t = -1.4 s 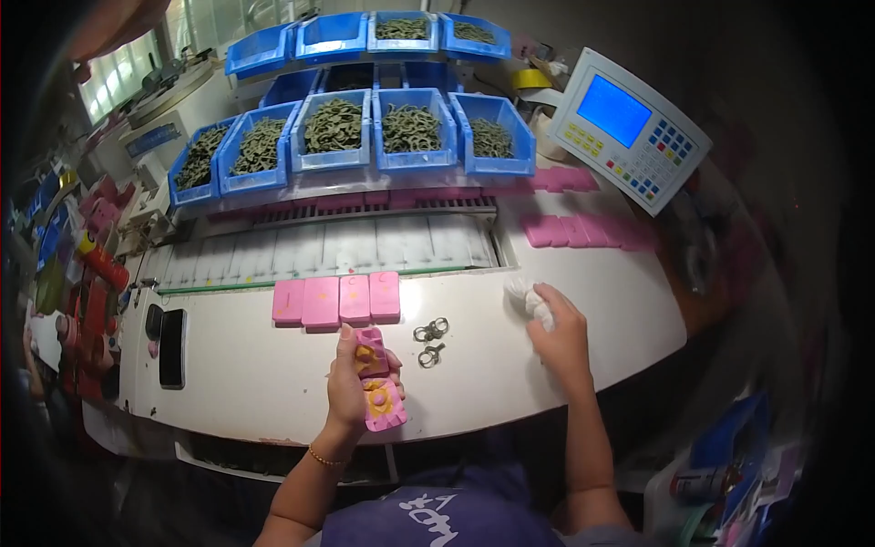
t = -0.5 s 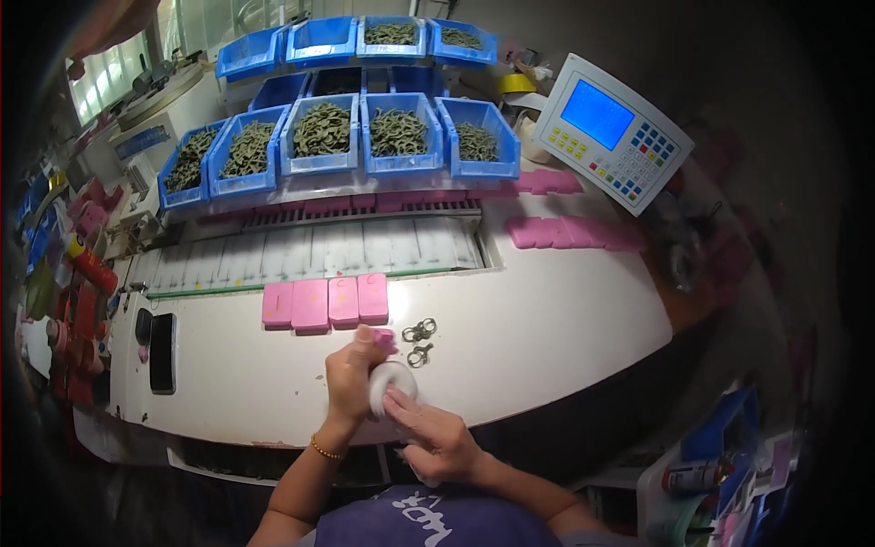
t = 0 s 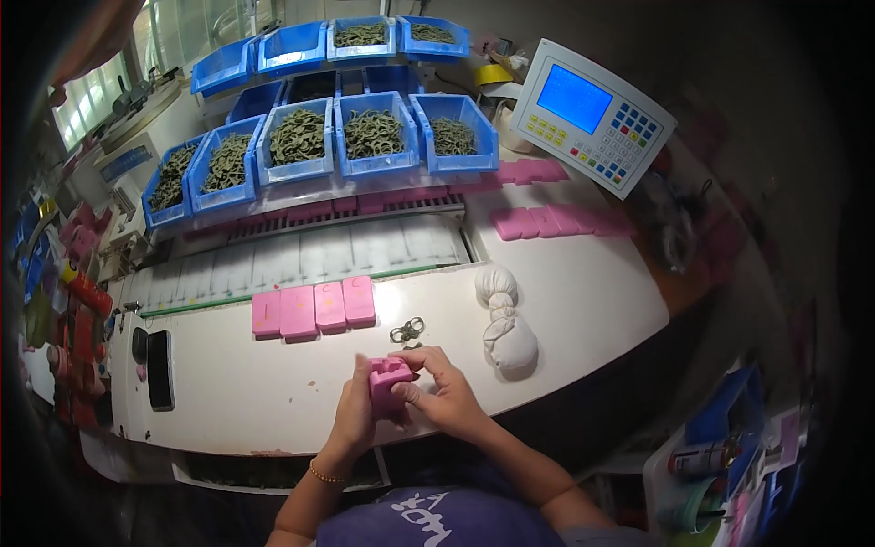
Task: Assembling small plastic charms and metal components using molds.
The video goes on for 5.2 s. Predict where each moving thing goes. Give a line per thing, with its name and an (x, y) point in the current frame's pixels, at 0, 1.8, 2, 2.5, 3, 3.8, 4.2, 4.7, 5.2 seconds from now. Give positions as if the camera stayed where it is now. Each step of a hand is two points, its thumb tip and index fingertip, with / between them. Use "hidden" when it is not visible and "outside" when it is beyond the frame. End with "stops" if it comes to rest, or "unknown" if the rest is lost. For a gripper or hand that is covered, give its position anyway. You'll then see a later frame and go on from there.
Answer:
pink rubber mold: (390, 387) (192, 255) stops
pink rubber mold: (358, 299) (367, 298) (358, 315) (367, 409) (362, 415) (360, 396) (354, 388) (394, 388) (392, 389)
left hand: (355, 355)/(400, 371) (257, 337)/(255, 326) (297, 362)/(310, 352) (389, 425)/(368, 388) (388, 428)/(351, 400) (392, 427)/(367, 414) (340, 381)/(338, 391) (392, 397)/(377, 410) (364, 386)/(361, 396)
right hand: (392, 399)/(393, 355) (367, 320)/(364, 261) (366, 350)/(356, 282) (378, 414)/(366, 390) (379, 404)/(363, 384) (355, 367)/(347, 367) (352, 390)/(347, 355) (402, 407)/(401, 389) (418, 393)/(420, 384)

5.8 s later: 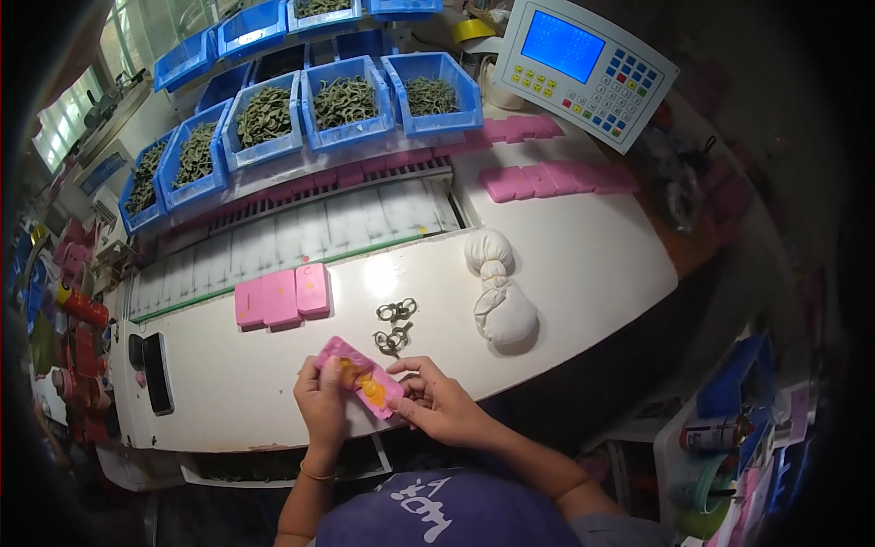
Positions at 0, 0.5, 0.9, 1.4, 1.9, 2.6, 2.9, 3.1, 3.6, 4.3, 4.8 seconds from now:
white cloth powder pouch: (499, 291) (499, 291) (450, 318) (369, 364) (404, 384) (498, 317) stops
pink rubber mold: (360, 379) (288, 376) (279, 376) (303, 423) (305, 394) (327, 439) (367, 427) (364, 409) (258, 382) (138, 283) (138, 283)
pink rubber mold: (312, 290) (312, 290) (312, 290) (312, 290) (312, 290) (312, 290) (312, 290) (312, 290) (312, 290) (312, 290) (344, 397)
left hand: (330, 357)/(342, 366) (283, 338)/(337, 340) (287, 333)/(338, 336) (308, 337)/(353, 341) (313, 331)/(356, 339) (332, 364)/(385, 363) (385, 390)/(388, 365) (375, 384)/(371, 370) (305, 392)/(282, 358) (243, 286)/(218, 275) (329, 382)/(350, 354)
right hand: (393, 401)/(393, 369) (449, 339)/(458, 309) (456, 367)/(447, 321) (406, 397)/(366, 368) (420, 426)/(382, 399) (390, 391)/(392, 358) (400, 389)/(393, 354) (393, 391)/(387, 359) (430, 365)/(425, 349) (348, 327)/(344, 269) (364, 420)/(349, 340)

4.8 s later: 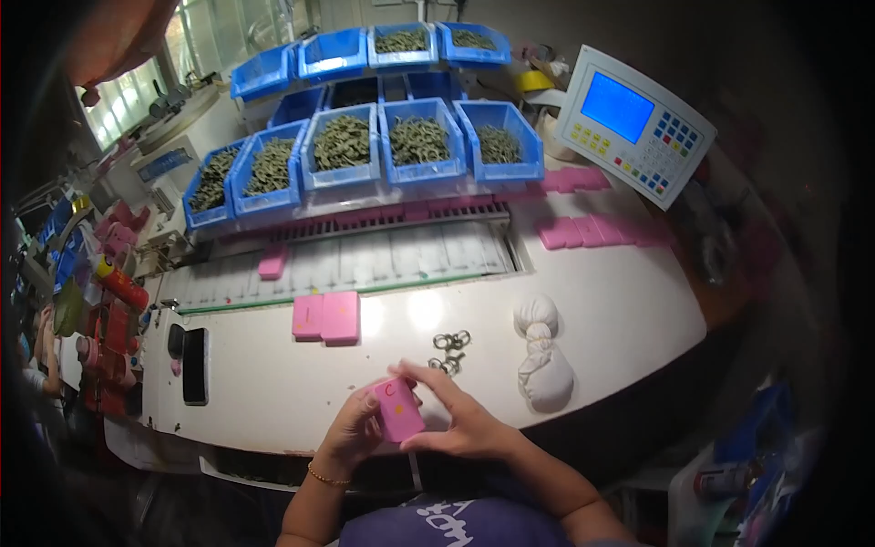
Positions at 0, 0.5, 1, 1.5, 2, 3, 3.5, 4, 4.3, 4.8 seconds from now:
white cloth powder pouch: (543, 354) (543, 354) (543, 354) (543, 354) (543, 354) (543, 354) (543, 354) (543, 354) (542, 339) (444, 387)
pink rubber mold: (398, 410) (418, 406) (383, 412) (403, 403) (396, 390) (396, 407) (386, 415) (366, 410) (384, 396) (385, 388)
olive green molded ring: hidden hidden hidden hidden hidden (397, 403) (405, 355) stops
left hand: (379, 397)/(400, 375) (429, 421)/(409, 390) (406, 419)/(375, 402) (372, 408)/(374, 389) (403, 416)/(389, 382) (374, 418)/(371, 397) (374, 425)/(364, 414) (312, 388)/(362, 392) (346, 359)/(389, 378) (363, 351)/(397, 357)
right hand: (408, 435)/(405, 360) (427, 403)/(413, 377) (399, 402)/(389, 384) (421, 399)/(400, 369) (401, 431)/(376, 394) (407, 404)/(408, 392) (393, 412)/(406, 376) (390, 446)/(397, 419) (534, 343)/(549, 306) (466, 413)/(444, 388)

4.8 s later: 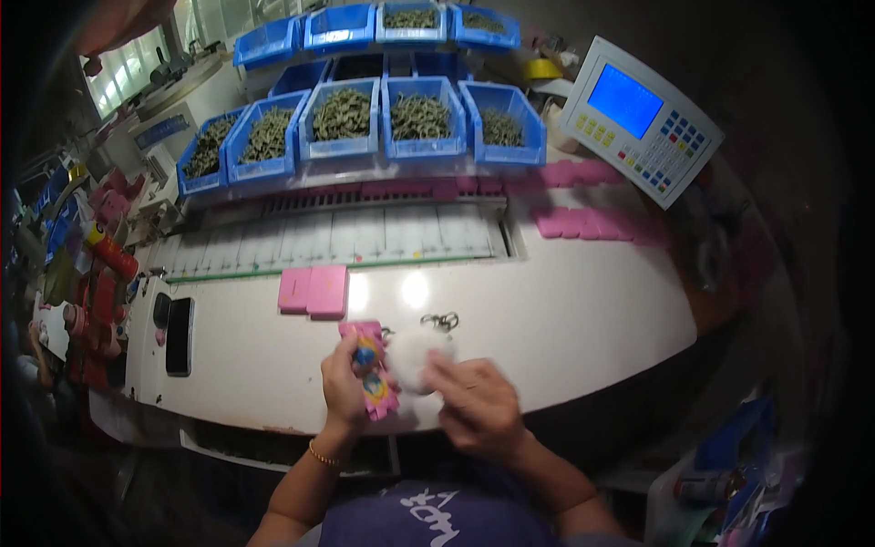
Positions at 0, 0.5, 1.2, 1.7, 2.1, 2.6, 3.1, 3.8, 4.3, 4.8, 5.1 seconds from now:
white cloth powder pouch: (431, 372) (416, 391) (544, 320) stops
pink rubber mold: (369, 369) (394, 347) (428, 381) (449, 375) (405, 373) (275, 333) (271, 239) (257, 224) stops
row of pink rubber molds: (600, 226) (600, 226) (600, 226) (600, 226) (600, 226) (600, 226) (600, 226) (616, 229) (610, 238) (615, 288) (615, 288)
left hand: (349, 329)/(384, 337) (372, 327)/(391, 340) (394, 350)/(431, 366) (422, 380)/(418, 359) (377, 362)/(376, 349) (287, 341)/(267, 315) (279, 248)/(263, 228) (540, 259)/(550, 219) (577, 262)/(581, 221) (552, 246)/(553, 205) (513, 201)/(509, 164)
right hand: (452, 401)/(431, 373) (433, 418)/(420, 375) (432, 374)/(426, 341) (430, 388)/(434, 352) (440, 387)/(447, 348) (486, 368)/(482, 363) (525, 371)/(523, 365) (658, 236)/(679, 236) (650, 231)/(652, 229) (652, 223)/(657, 212) (614, 176)/(620, 166)

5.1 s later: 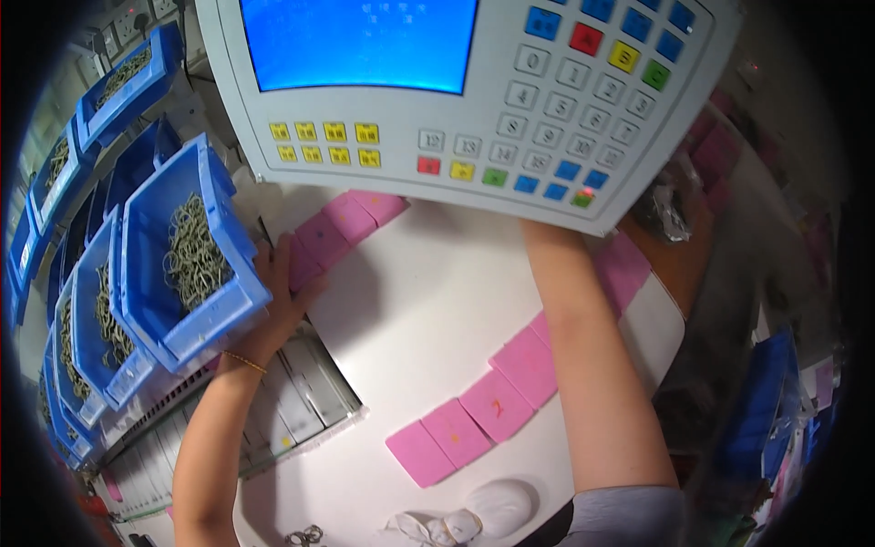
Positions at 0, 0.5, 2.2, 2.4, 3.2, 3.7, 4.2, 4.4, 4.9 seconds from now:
row of pink rubber molds: (349, 219) (488, 288) (479, 366) stops
left hand: (319, 279)/(285, 230) (463, 335)/(417, 296) outside outside outside outside outside outside outside
right hand: (457, 149)/(461, 124) (566, 203)/(563, 184) outside outside outside outside outside outside outside

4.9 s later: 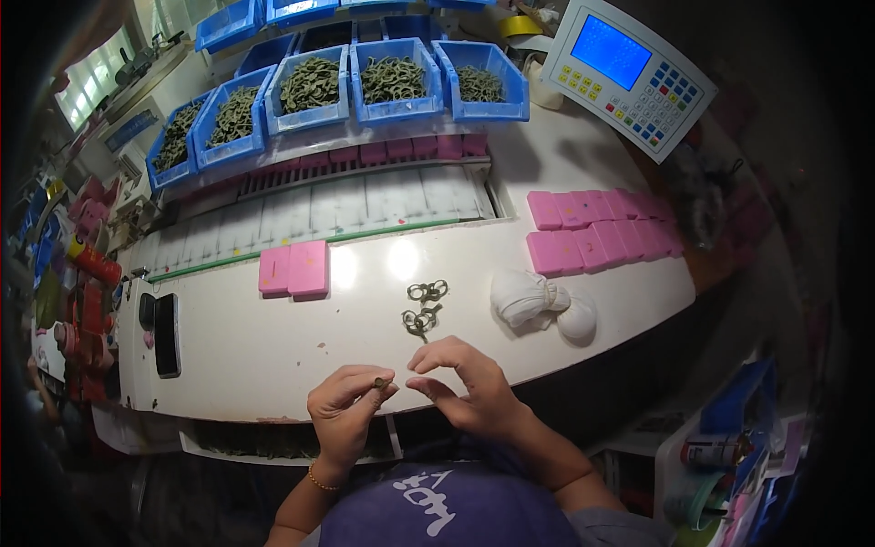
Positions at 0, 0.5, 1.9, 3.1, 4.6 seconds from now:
olive green molded ring: (380, 383) (389, 383) (394, 386) (392, 371) (397, 377)
right hand: (415, 381)/(417, 364) (413, 390)/(407, 369) (410, 389)/(401, 350) (417, 372)/(412, 350) (419, 377)/(401, 358)

